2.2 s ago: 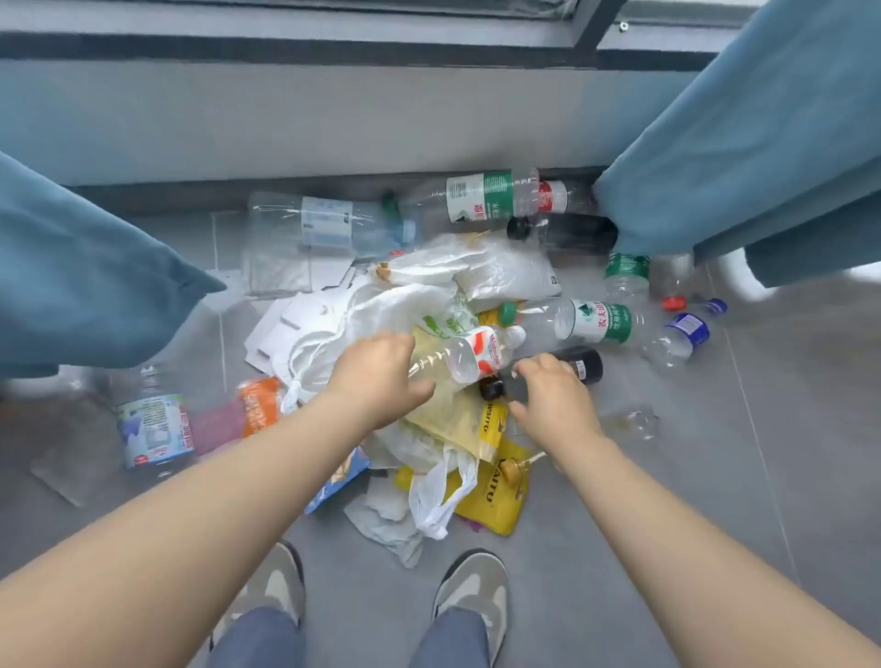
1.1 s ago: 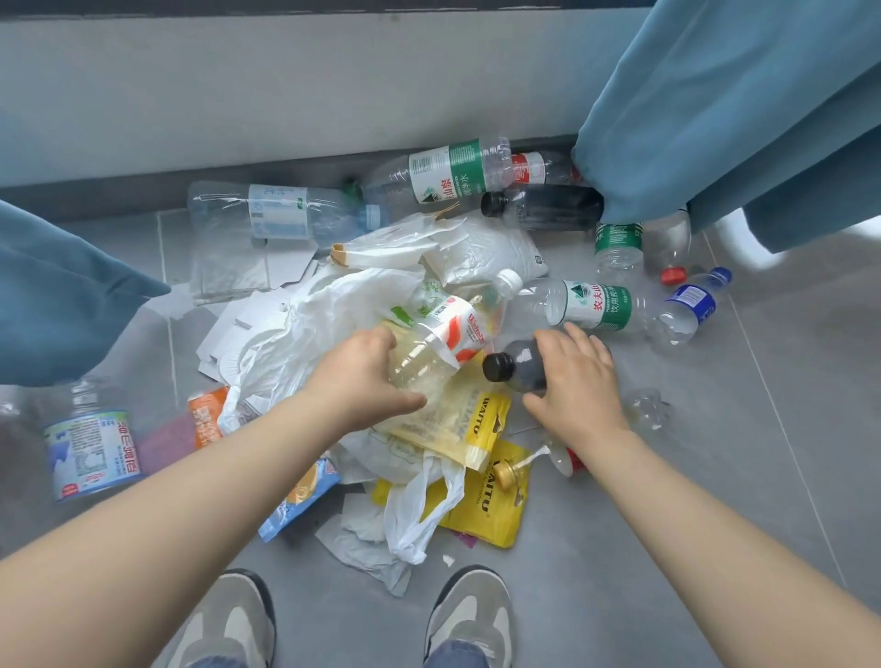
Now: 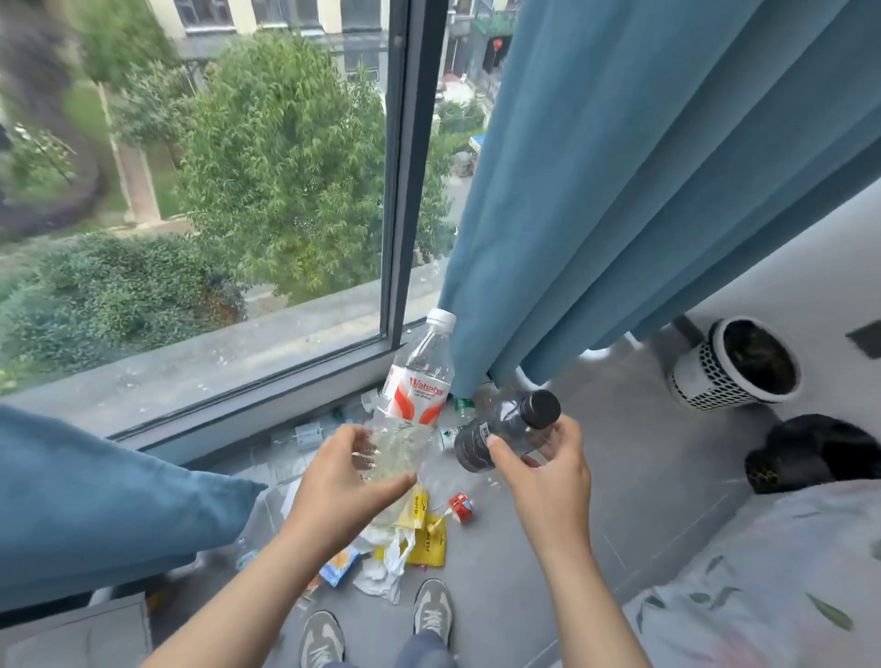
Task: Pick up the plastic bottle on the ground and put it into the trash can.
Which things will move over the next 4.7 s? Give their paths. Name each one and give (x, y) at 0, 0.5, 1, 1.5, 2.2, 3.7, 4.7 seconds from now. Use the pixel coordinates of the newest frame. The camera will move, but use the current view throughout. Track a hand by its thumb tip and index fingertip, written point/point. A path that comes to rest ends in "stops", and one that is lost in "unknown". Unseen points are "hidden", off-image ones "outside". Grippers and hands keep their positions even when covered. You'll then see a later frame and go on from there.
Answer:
clear bottle with red and white label: (412, 399) (754, 243) outside outside outside outside outside
dark bottle with black cap: (504, 431) (713, 356) outside outside outside outside (823, 364)
left hand: (416, 475)/(377, 435) (735, 436)/(634, 319) outside outside outside outside outside/(869, 276)
right hand: (490, 440)/(528, 413) outside unknown

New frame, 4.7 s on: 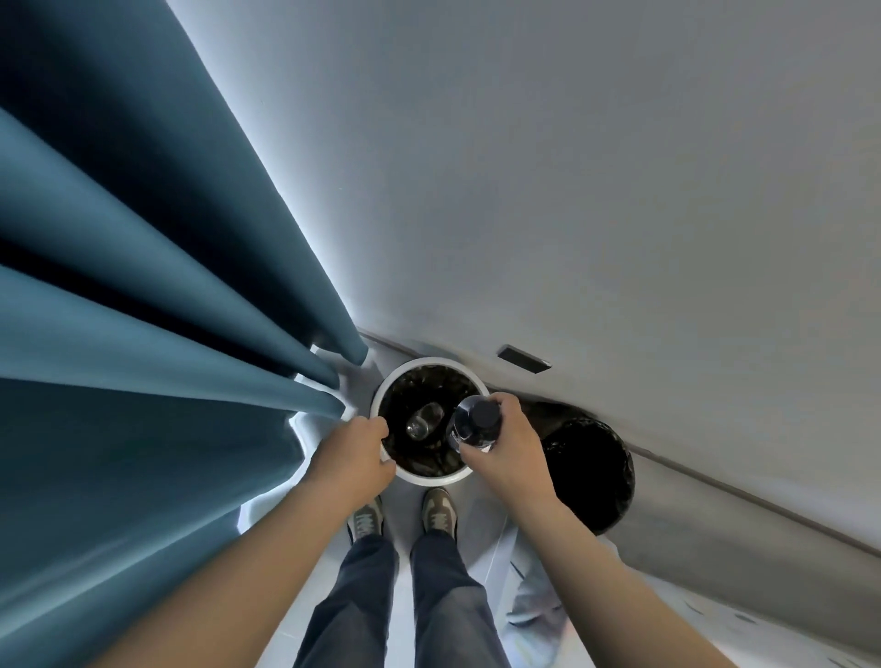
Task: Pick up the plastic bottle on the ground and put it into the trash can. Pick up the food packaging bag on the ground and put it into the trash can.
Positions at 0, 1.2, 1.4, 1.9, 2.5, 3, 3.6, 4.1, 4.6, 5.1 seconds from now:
dark bottle with black cap: (475, 423) (434, 443) (434, 443) (434, 443) hidden hidden hidden hidden hidden hidden
left hand: (391, 450)/(383, 436) (322, 517)/(306, 511) (272, 579)/(254, 539) outside outside outside unknown
right hand: (458, 440)/(477, 408) (451, 479)/(420, 443) (396, 507)/(358, 465) outside outside outside unknown

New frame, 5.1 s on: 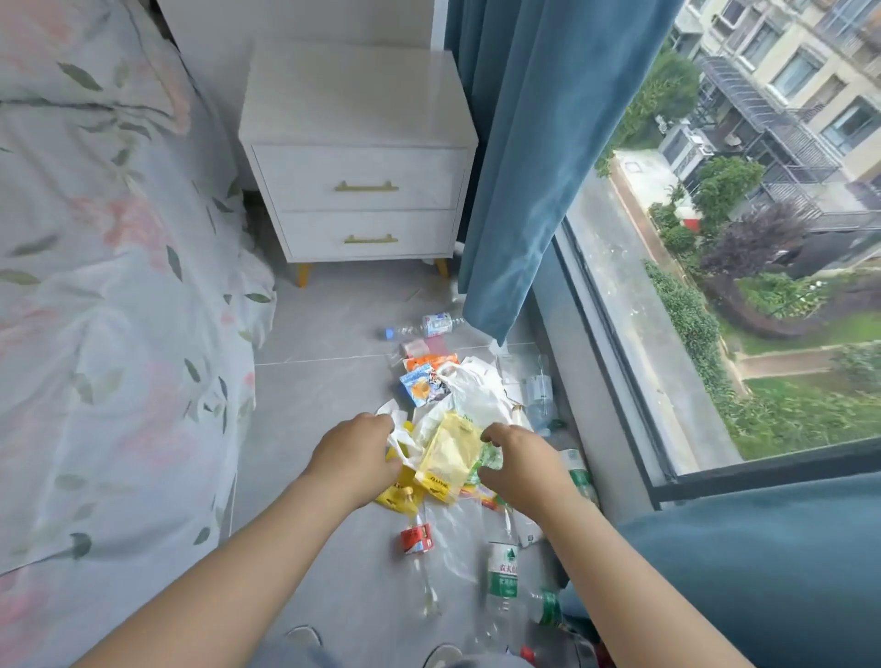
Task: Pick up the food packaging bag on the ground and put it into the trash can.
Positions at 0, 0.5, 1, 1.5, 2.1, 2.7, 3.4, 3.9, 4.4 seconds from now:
white plastic bag bunched with yellow pouches: (452, 441) (452, 441) (452, 441) (457, 443) (453, 450) (440, 446) (424, 461) (423, 465) (393, 442)
left hand: (396, 451)/(386, 437) (414, 444)/(409, 428) (418, 466)/(401, 432) (447, 462)/(432, 411) (454, 461)/(431, 410) (440, 451)/(430, 420) (426, 462)/(400, 430) (428, 464)/(420, 449) (396, 443)/(373, 418)
right hand: (483, 465)/(481, 431) (457, 456)/(460, 433) (456, 475)/(460, 454) (474, 491)/(489, 465) (458, 487)/(479, 447) (455, 485)/(471, 448) (445, 475)/(460, 440) (437, 476)/(452, 439) (448, 474)/(465, 440)

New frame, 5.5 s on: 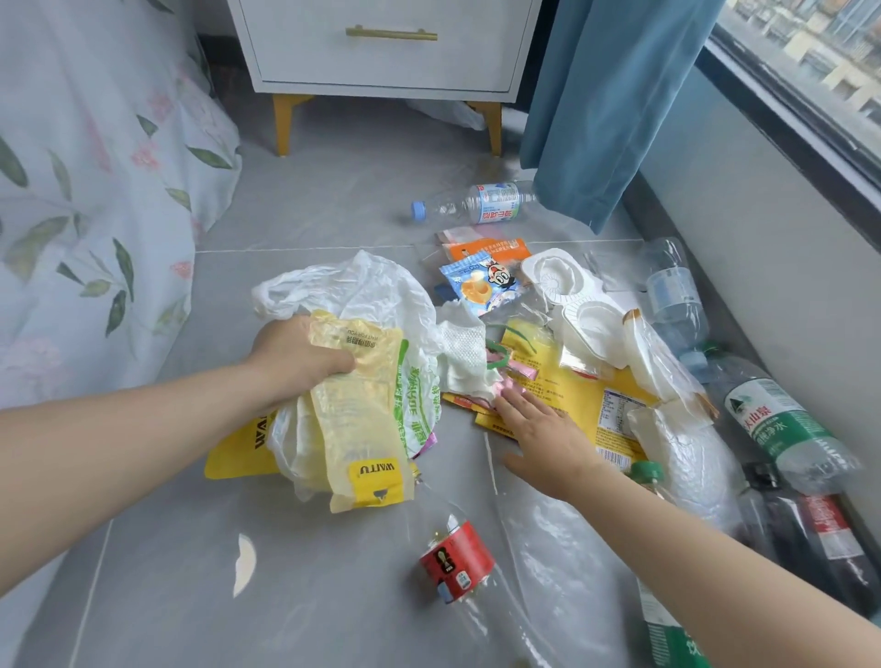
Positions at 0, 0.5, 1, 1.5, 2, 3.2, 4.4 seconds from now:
white plastic bag bunched with yellow pouches: (355, 386) (373, 388) (373, 388) (380, 378) (452, 251) hidden hidden
yellow printed snack bag: (564, 399) (564, 399) (572, 397) (566, 372) (686, 284) hidden hidden
left hand: (356, 360)/(330, 351) (375, 360)/(351, 349) (373, 361)/(355, 349) (375, 352)/(354, 343) (457, 198)/(423, 204) unknown
right hand: (501, 447)/(493, 387) (505, 443)/(510, 373) (498, 403)/(494, 381) (533, 380)/(523, 367) (708, 214)/(684, 184) unknown

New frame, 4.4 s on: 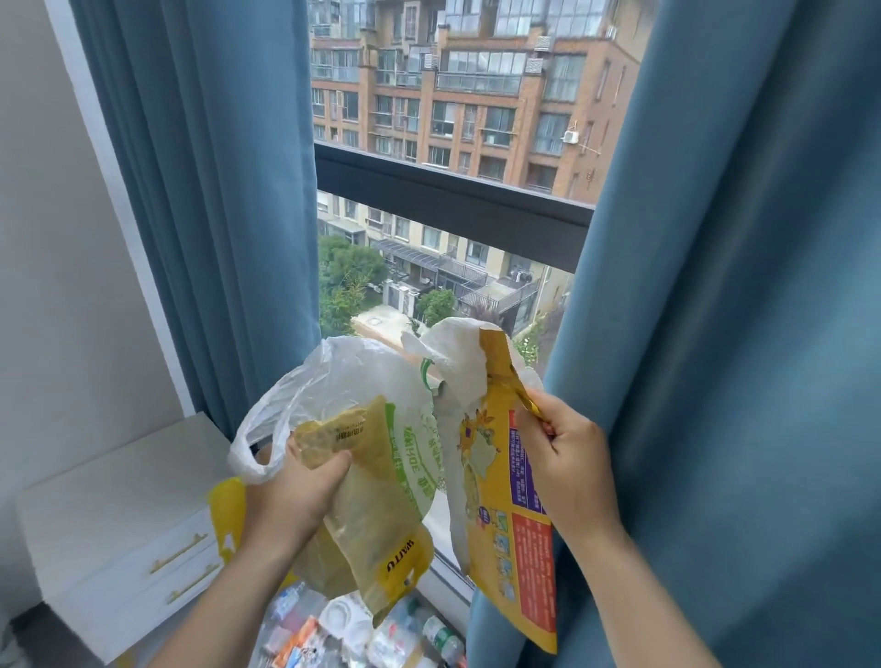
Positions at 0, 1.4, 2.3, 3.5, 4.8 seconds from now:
white plastic bag bunched with yellow pouches: (358, 475) (485, 612) outside hidden hidden
yellow printed snack bag: (507, 496) outside outside hidden hidden
left hand: (351, 439)/(325, 428) (512, 580)/(504, 572) outside unknown
right hand: (519, 401)/(494, 395) outside unknown

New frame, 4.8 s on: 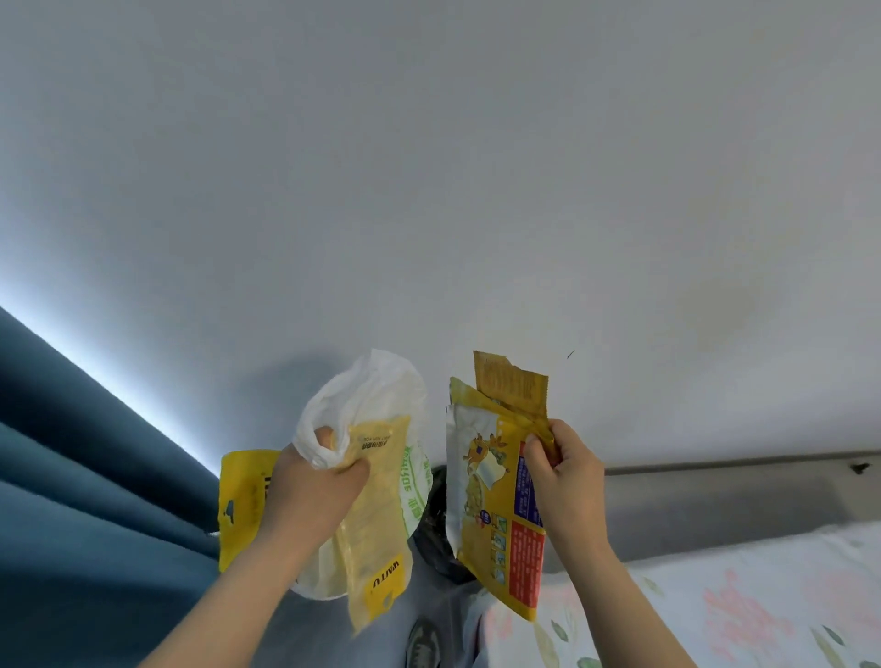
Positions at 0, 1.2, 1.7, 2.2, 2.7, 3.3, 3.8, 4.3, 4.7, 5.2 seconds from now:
white plastic bag bunched with yellow pouches: (365, 493) (418, 514) (422, 510) (418, 510) (418, 510) (444, 516) (459, 517) (466, 524) (453, 513) (460, 514)
yellow printed snack bag: (496, 489) (485, 491) (472, 484) (465, 496) (464, 501) hidden hidden (470, 481) hidden hidden
left hand: (360, 460)/(350, 462) (416, 497)/(415, 495) (419, 497)/(420, 494) (416, 494)/(414, 492) (417, 494)/(414, 493) (450, 499)/(441, 498) (458, 499)/(450, 493) (444, 496)/(442, 483) (431, 516)/(410, 481) (452, 507)/(445, 496)
right hand: (533, 433)/(526, 446) (500, 489)/(502, 492) (488, 486)/(486, 487) (480, 506)/(481, 501) (479, 516)/(492, 502) (460, 494)/(469, 491) (478, 510)/(482, 515) (497, 527)/(502, 527) (477, 514)/(505, 504) (465, 520)/(473, 515)

